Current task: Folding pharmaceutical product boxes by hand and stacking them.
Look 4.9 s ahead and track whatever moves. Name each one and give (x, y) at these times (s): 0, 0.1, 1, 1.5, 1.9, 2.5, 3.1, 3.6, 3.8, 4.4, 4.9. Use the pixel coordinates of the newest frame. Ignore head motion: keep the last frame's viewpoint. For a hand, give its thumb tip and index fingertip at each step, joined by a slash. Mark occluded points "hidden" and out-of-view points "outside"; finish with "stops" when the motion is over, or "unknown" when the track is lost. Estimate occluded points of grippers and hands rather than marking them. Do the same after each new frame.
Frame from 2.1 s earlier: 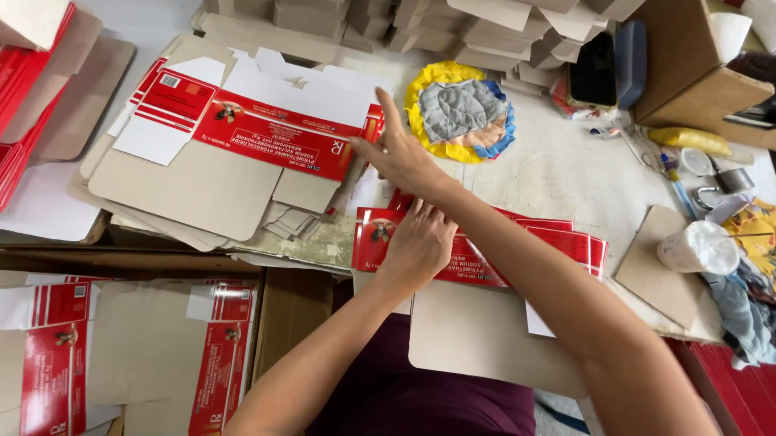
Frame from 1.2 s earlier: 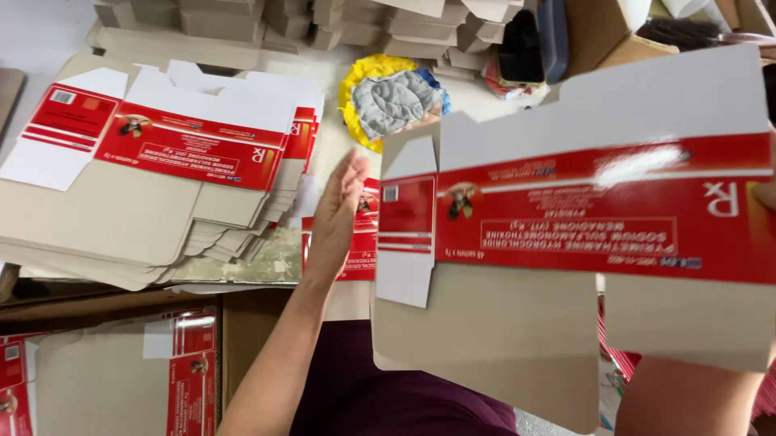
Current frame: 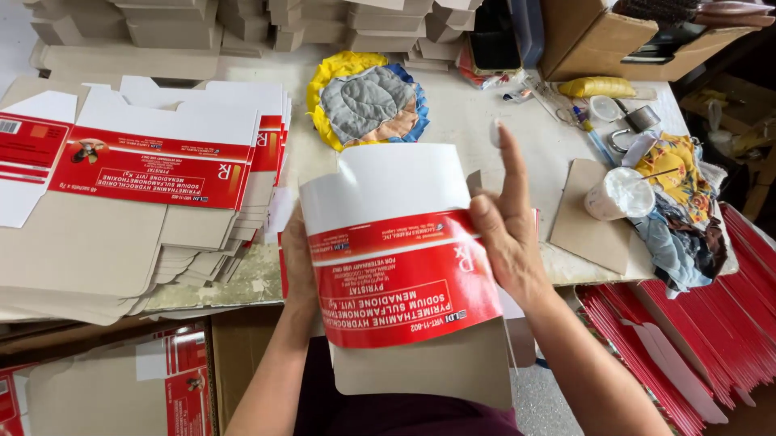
red and white medicine carton: (406, 279) (412, 273) (405, 275) (428, 276) (424, 284) (426, 286) (424, 289) (443, 293) (432, 301) (464, 308) (442, 307)
left hand: (297, 217)/(327, 194) (282, 215)/(310, 205) (329, 222)/(286, 154) (393, 270)/(321, 212) (390, 285)/(346, 221) (389, 282)/(342, 246) (395, 281)/(341, 248) (423, 215)/(438, 169) (410, 243)/(419, 220) (477, 288)/(456, 289) (410, 266)/(398, 278)
right hand: (474, 199)/(520, 129) (475, 192)/(509, 125) (458, 219)/(498, 164) (507, 225)/(551, 164) (559, 219)/(542, 201) (555, 218)/(552, 211) (414, 241)/(369, 224) (540, 256)/(620, 223) (507, 278)/(557, 210) (447, 234)/(414, 162) (534, 233)/(529, 162)

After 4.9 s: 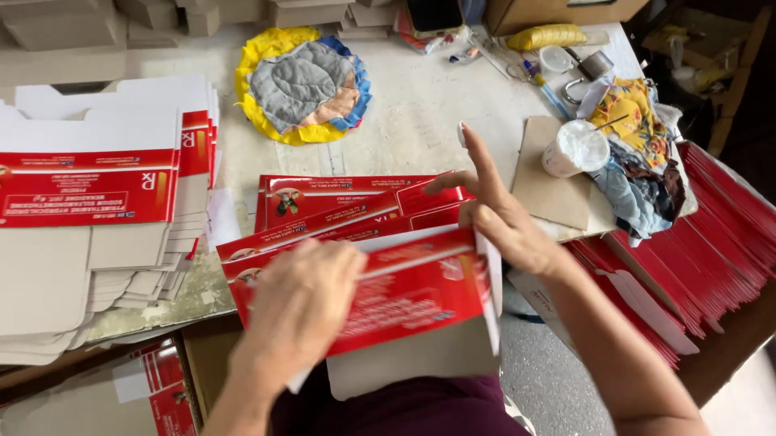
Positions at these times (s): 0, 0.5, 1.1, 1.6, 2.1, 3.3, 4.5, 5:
red and white medicine carton: (394, 303) (371, 279) (373, 282) (405, 302) (266, 218) stops
red and white medicine carton: (63, 218) (63, 218) (42, 225) (291, 224) (496, 211) (358, 262) (380, 269) (384, 272)
left hand: (359, 263)/(351, 276) (356, 232)/(348, 184) (364, 241)/(338, 187) (348, 224)/(334, 178) (284, 211)/(259, 167) (255, 234)/(222, 180) (353, 277)/(283, 219) (352, 279)/(282, 223)
right hand: (472, 214)/(463, 136) (427, 191)/(405, 139) (184, 222)/(101, 213) (434, 144)/(427, 53) (525, 145)/(591, 14) (404, 205)/(428, 144) (598, 179)/(574, 157) (497, 171)/(473, 161)

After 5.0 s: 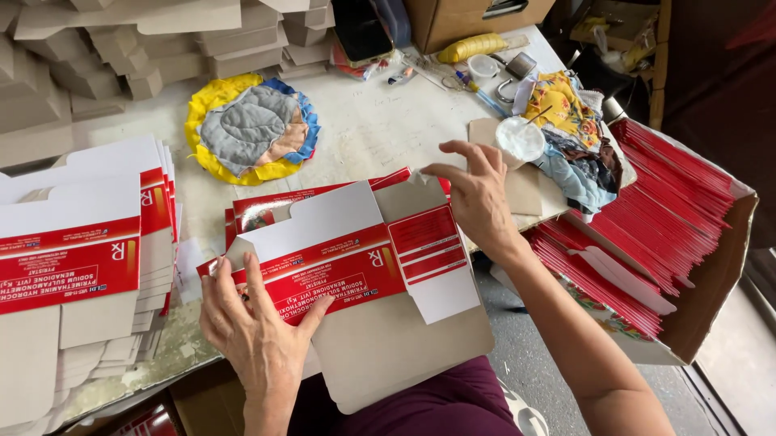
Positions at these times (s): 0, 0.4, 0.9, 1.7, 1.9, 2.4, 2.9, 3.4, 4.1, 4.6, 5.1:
red and white medicine carton: (361, 291) (363, 289) (358, 290) (346, 304) (353, 313) (383, 315) (390, 296) (401, 315) (358, 299) (365, 299) (355, 298)
red and white medicine carton: (48, 291) (48, 291) (48, 291) (48, 291) (48, 291) (48, 291) (48, 291) (48, 291) (48, 291) (48, 291) (63, 242)
left hand: (329, 304)/(249, 259) (330, 299)/(249, 260) (328, 296)/(260, 287) (312, 247)/(312, 198) (325, 257)/(330, 237) (390, 301)/(374, 309) (391, 269)/(372, 275) (409, 270)/(382, 270) (318, 261)/(288, 218) (341, 258)/(291, 212) (323, 255)/(300, 212)
right hand: (453, 178)/(429, 171) (455, 183)/(439, 183) (280, 249)/(232, 247) (437, 238)/(503, 173) (415, 279)/(404, 209) (351, 248)/(276, 184) (362, 251)/(295, 172) (351, 252)/(280, 184) (399, 204)/(385, 165) (210, 227)/(167, 144) (163, 153)/(179, 35)

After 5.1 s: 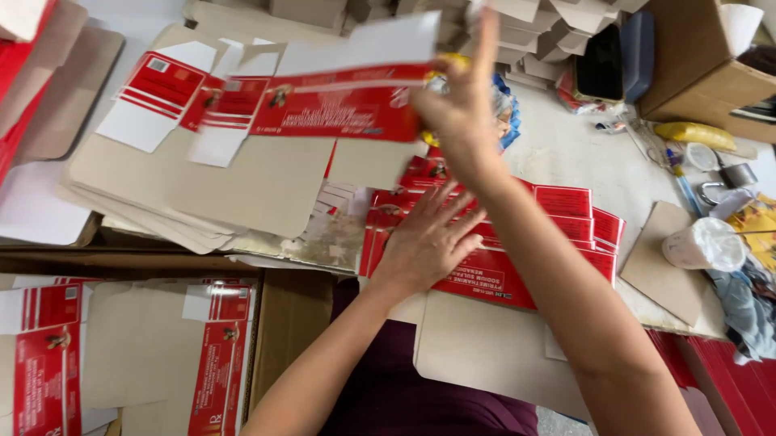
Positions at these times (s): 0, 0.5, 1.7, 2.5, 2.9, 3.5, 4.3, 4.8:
red and white medicine carton: (497, 297) (401, 326) stops
red and white medicine carton: (309, 127) (652, 291) (484, 285) (486, 295) (479, 291) (479, 293) (475, 297) (470, 298)
red and white medicine carton: (176, 133) (176, 133) (176, 133) (176, 133) (176, 133) (237, 150) stops
stack of flat red and white cartons: (206, 151) (206, 151) (206, 151) (206, 151) (206, 151) (231, 157) stops
left hand: (481, 245)/(487, 199) (434, 198)/(435, 159) (405, 221)/(386, 169) (459, 279)/(409, 204) (388, 170)/(394, 129) (375, 138)/(383, 110) (458, 279)/(416, 211) (451, 279)/(416, 211)
right hand: (425, 98)/(498, 14) outside (534, 260)/(601, 206) (554, 269)/(646, 206) (548, 265)/(610, 220) (544, 266)/(614, 219) (617, 251)/(662, 216) (642, 258)/(617, 241)

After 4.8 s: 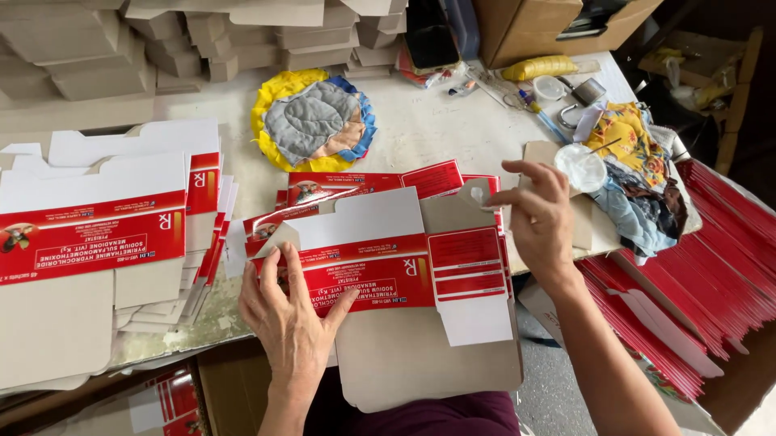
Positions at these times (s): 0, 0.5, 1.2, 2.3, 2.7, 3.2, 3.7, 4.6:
red and white medicine carton: (394, 297) (395, 294) (376, 306) (413, 332) (422, 342) (401, 339) (381, 298) (393, 300)
red and white medicine carton: (67, 260) (67, 260) (67, 260) (67, 260) (67, 260) (67, 260) (67, 260) (75, 279)
left hand: (357, 294)/(287, 247) (358, 292)/(290, 256) (362, 294)/(293, 265) (429, 312)/(408, 319) (427, 303)/(407, 303) (381, 282)/(372, 297) (335, 251)/(360, 196) (366, 248)/(354, 211)
right hand: (513, 201)/(484, 196) (472, 194)/(457, 182) (434, 229)/(437, 180) (409, 260)/(374, 164) (408, 257)/(348, 205) (483, 218)/(477, 170) (433, 203)/(408, 164) (203, 263)/(126, 274)

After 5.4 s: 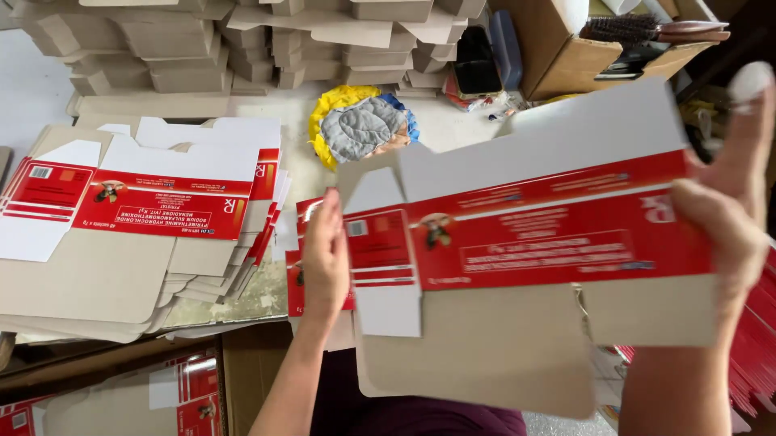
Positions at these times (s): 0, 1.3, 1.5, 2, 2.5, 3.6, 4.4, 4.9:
red and white medicine carton: (515, 260) (416, 286) (417, 287) (429, 286) (433, 294) (413, 291) (433, 303) (424, 313)
left hand: (339, 227)/(337, 203) (331, 257)/(286, 209) (329, 251)/(271, 185) (397, 292)/(340, 231) (396, 296)/(340, 237) (401, 286)/(341, 263) (427, 227)/(438, 185) (456, 299)/(431, 295)
right hand: (663, 200)/(725, 106) (466, 243)/(494, 194) (464, 243)/(493, 190) (473, 244)/(529, 179) (550, 227)/(528, 208) (383, 233)/(335, 207) (539, 268)/(615, 232) (488, 324)/(468, 235)

